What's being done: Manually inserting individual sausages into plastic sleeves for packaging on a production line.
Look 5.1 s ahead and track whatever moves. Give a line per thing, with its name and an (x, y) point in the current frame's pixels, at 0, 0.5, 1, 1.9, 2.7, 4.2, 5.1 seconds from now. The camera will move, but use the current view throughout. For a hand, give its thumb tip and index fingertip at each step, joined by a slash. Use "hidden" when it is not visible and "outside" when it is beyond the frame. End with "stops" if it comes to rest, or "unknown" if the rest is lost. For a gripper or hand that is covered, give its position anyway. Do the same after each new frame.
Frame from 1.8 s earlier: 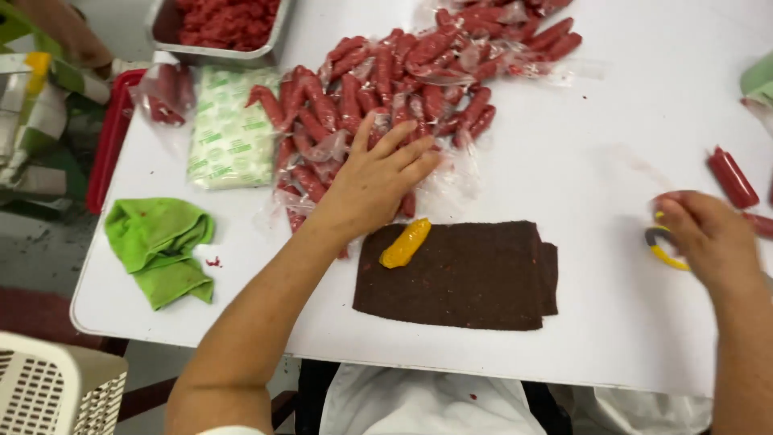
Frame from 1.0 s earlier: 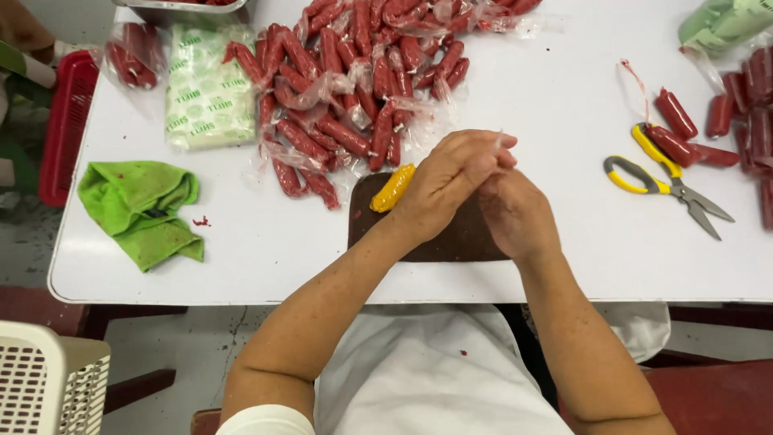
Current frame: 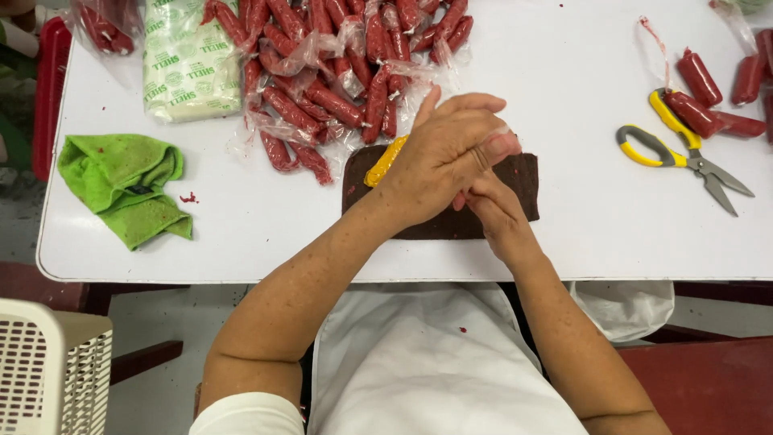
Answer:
red sausage in plastic sleeve: (460, 199) (460, 207) (440, 354) (453, 236) (477, 206) (642, 82) (642, 82)
red sausage in plastic sleeve: (377, 103) (377, 103) (377, 103) (377, 103) (377, 103) (462, 172) (464, 221)
left hand: (509, 145)/(514, 160) (388, 276)/(422, 222) (423, 316)/(423, 327) (458, 196)/(445, 218) (455, 200)/(461, 188) (495, 64)/(508, 103) (426, 245)/(439, 264)
right hand: (466, 194)/(454, 204) (452, 224)/(437, 233) (462, 331)/(455, 349) (457, 236)/(455, 232) (454, 203)/(476, 185) (478, 160)/(461, 169) (446, 249)/(439, 244)

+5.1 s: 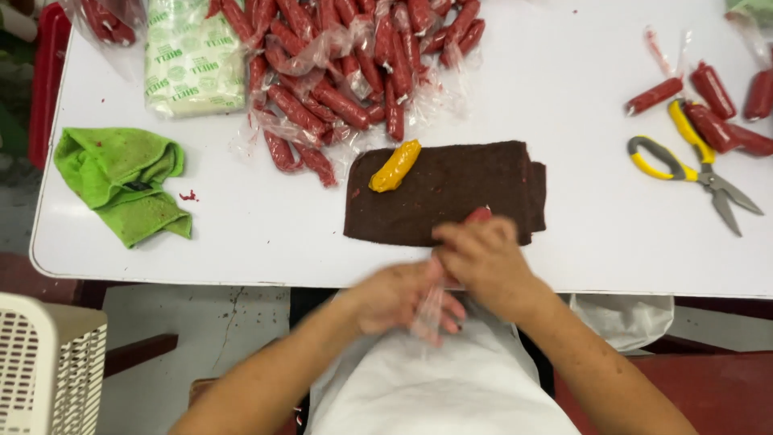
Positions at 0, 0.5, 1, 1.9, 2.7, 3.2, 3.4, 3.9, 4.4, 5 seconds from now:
red sausage in plastic sleeve: (469, 232) (453, 330) (457, 196) (445, 221) (633, 144) (658, 131) stops
red sausage in plastic sleeve: hidden hidden hidden hidden hidden (509, 167) (488, 164) (477, 235) (445, 254) (472, 243)
left hand: (428, 255)/(441, 274) (452, 296)/(455, 300) (476, 215)/(470, 238) (469, 245)/(449, 189) (451, 71)/(482, 56) (543, 66)/(554, 60) (534, 83)/(538, 105) (449, 294)/(451, 305) (475, 264)/(480, 280) (478, 201)/(467, 220)
right hand: (449, 259)/(441, 253) (499, 324)/(496, 327) (481, 212)/(478, 209) (459, 214)/(466, 200) (629, 116)/(612, 137) (527, 107)/(510, 96) (499, 157)/(476, 174) (463, 287)/(448, 288) (482, 253)/(483, 250) (478, 245)/(476, 242)

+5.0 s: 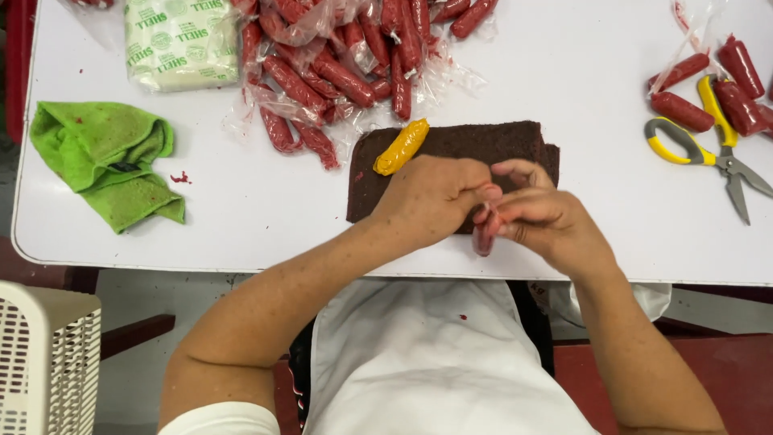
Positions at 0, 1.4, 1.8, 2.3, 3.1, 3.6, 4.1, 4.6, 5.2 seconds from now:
red sausage in plastic sleeve: (486, 230) (485, 184) (467, 192) (471, 207) (477, 231) (444, 309) (438, 287) (433, 268) (451, 197)
left hand: (495, 185)/(482, 205) (475, 204)/(473, 130) (494, 224)/(491, 181) (563, 161)/(573, 158) (378, 287)/(412, 285) (437, 296)/(430, 294) (377, 289)/(389, 296) (393, 330)/(410, 327) (469, 238)/(472, 254)
right hand: (492, 231)/(490, 228) (509, 188)/(503, 197) (497, 202)/(480, 194) (523, 189)/(516, 172) (432, 267)/(425, 260) (451, 324)/(439, 321) (465, 261)/(460, 277) (441, 325)/(427, 322) (471, 216)/(470, 215)

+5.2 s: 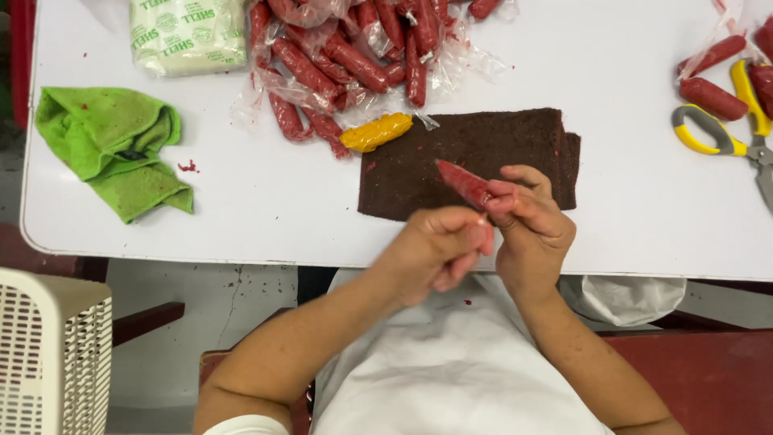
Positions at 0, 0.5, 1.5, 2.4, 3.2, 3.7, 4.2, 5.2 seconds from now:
red sausage in plastic sleeve: (466, 185) (483, 217) hidden outside stops
red sausage in plastic sleeve: (484, 7) (484, 7) (484, 7) (532, 75) (540, 218) (472, 243) (453, 224) hidden
left hand: (487, 228)/(489, 244) (498, 246)/(499, 185) (528, 208)/(527, 200) (535, 72)/(526, 3) (597, 225)/(573, 239) (442, 295)/(445, 308) (493, 237)/(495, 274) (500, 219)/(485, 191)
right hand: (490, 205)/(489, 204) (490, 222)/(483, 222) (492, 200)/(480, 188) (535, 164)/(536, 125) (517, 218)/(503, 233) (465, 291)/(452, 291) (495, 214)/(492, 211) (491, 199)/(484, 182)

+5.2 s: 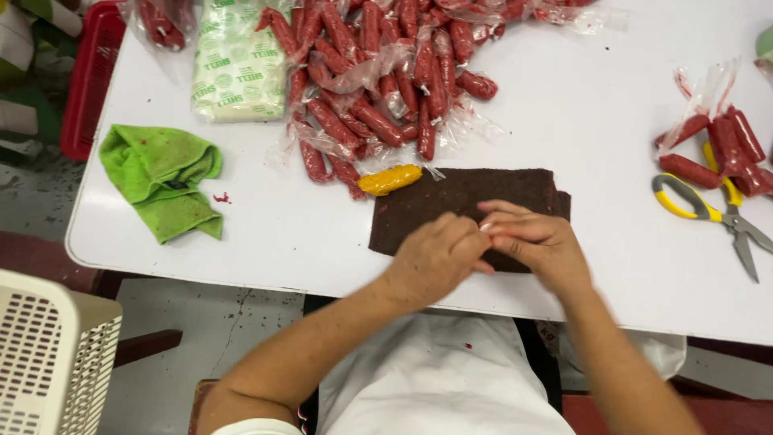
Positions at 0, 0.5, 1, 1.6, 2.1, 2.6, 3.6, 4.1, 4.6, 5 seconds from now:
red sausage in plastic sleeve: hidden hidden (660, 206) (708, 159) stops
red sausage in plastic sleeve: hidden hidden hidden (487, 164) (494, 244) (509, 268) (526, 218) (534, 211) (532, 217) (512, 243)
left hand: (495, 267)/(483, 242) (508, 242)/(518, 241) (560, 88)/(550, 66) (472, 192)/(462, 174) (537, 209)/(541, 222) (589, 207)/(571, 238) (490, 229)/(499, 217) (507, 219)/(523, 212) (480, 226)/(499, 220) (561, 224)/(563, 172)
right hand: (488, 249)/(482, 234) (488, 233)/(478, 224) (646, 167)/(632, 170) (523, 197)/(488, 171) (492, 241)/(491, 240) (512, 259)/(502, 265) (548, 212)/(542, 215) (546, 215)/(544, 214) (561, 208)/(555, 208) (529, 230)/(524, 226)

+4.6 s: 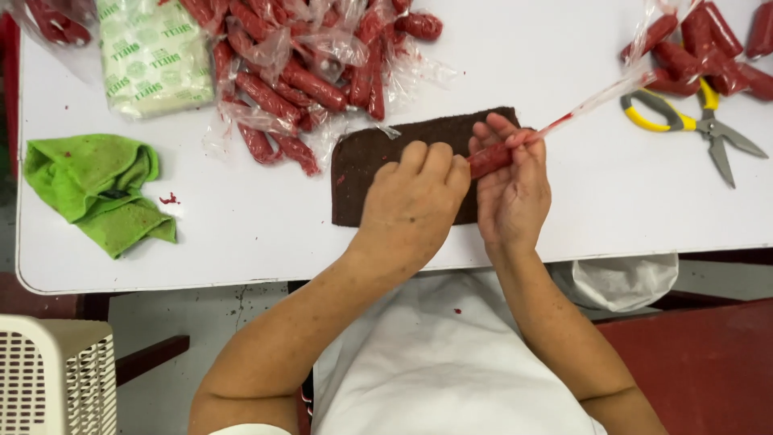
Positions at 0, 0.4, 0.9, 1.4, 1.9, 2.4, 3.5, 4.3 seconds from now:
red sausage in plastic sleeve: (489, 160) (472, 191) (451, 230) (429, 270) (410, 224) (457, 218) hidden hidden
left hand: (434, 179)/(452, 169) (514, 161)/(508, 103) (422, 243)/(436, 215) (415, 318)/(405, 315) (453, 232)/(461, 256) (462, 189)/(453, 216) (230, 13)/outside (314, 108)/(329, 75)
right hand: (518, 143)/(511, 145) (490, 173)/(485, 170) (462, 212)/(442, 216) (442, 318)/(427, 319) (452, 210)/(450, 207) (466, 219)/(462, 216) (557, 126)/(529, 120) (488, 162)/(469, 161)

